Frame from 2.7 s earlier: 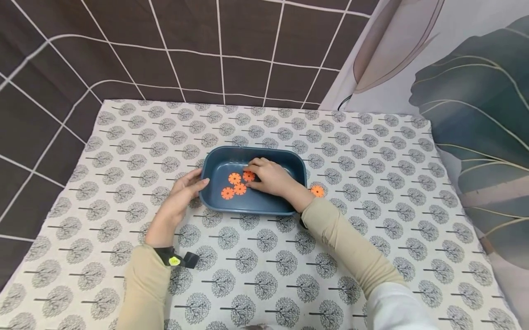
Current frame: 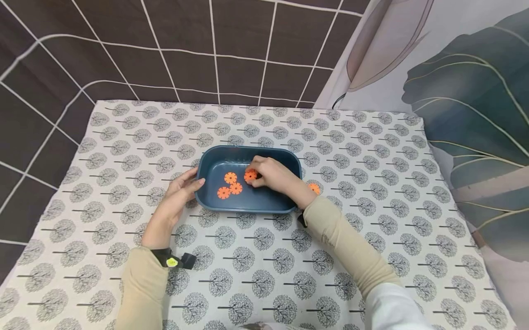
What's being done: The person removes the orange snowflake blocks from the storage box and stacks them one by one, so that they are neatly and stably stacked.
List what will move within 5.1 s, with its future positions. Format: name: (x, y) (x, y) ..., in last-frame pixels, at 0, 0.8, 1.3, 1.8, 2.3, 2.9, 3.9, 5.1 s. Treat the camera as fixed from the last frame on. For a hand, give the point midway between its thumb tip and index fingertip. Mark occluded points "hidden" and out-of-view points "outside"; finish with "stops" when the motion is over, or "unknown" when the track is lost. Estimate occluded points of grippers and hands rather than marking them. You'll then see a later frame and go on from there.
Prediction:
orange snowflake block: (250, 176) (265, 176) (284, 182) (307, 185) (314, 185) stops
right hand: (248, 178) (265, 178) (285, 184) (308, 186) (316, 186) (318, 190) stops

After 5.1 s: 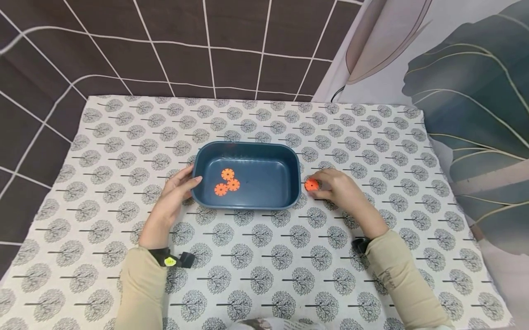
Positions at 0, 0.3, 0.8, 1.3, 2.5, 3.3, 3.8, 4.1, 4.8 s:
right hand: (313, 187) (315, 186) (312, 180) (294, 171) (240, 177) (230, 187) stops

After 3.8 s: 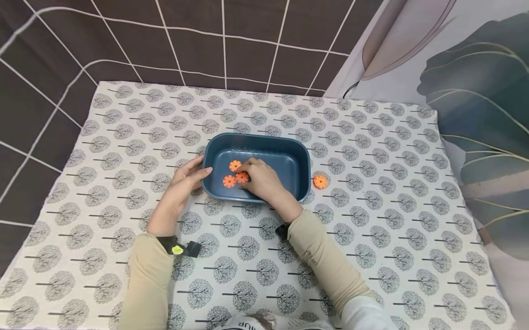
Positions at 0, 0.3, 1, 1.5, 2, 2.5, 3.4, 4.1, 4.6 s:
orange snowflake block: (241, 178) (242, 178) (243, 179) (244, 178) (244, 180) (247, 177) (267, 178) (291, 179) (306, 180)
right hand: (239, 179) (239, 180) (241, 181) (241, 181) (240, 180) (242, 178) (265, 181) (291, 181) (306, 181)

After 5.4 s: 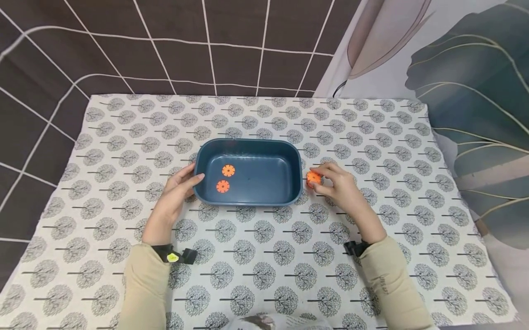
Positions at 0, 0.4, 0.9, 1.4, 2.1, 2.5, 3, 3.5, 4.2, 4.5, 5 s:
right hand: (315, 178) (320, 180) (316, 180) (315, 180) (315, 180) (315, 180) (315, 173) (312, 164) (271, 165) (250, 171) (225, 177)

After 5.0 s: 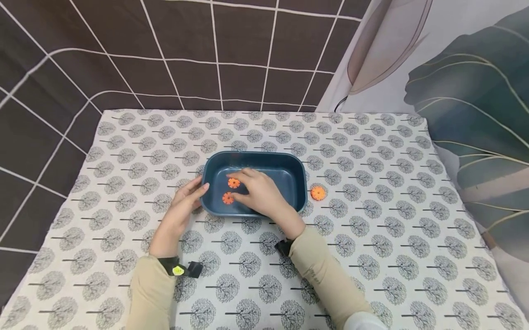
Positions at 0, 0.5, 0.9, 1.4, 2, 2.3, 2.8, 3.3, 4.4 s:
right hand: (231, 186) (223, 195) (227, 200) (226, 199) (226, 202) (226, 202) (225, 200) (223, 204) (224, 206)

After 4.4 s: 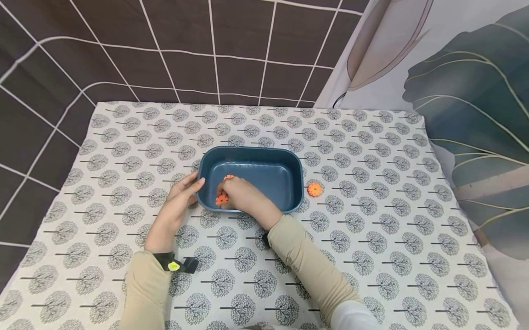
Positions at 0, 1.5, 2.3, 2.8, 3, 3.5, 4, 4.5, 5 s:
orange snowflake block: (222, 199) (237, 191) (282, 184) (309, 181) (316, 183) (320, 186) (316, 187) stops
right hand: (221, 202) (236, 194) (283, 185) (310, 184) (316, 187) (321, 187) (318, 190) stops

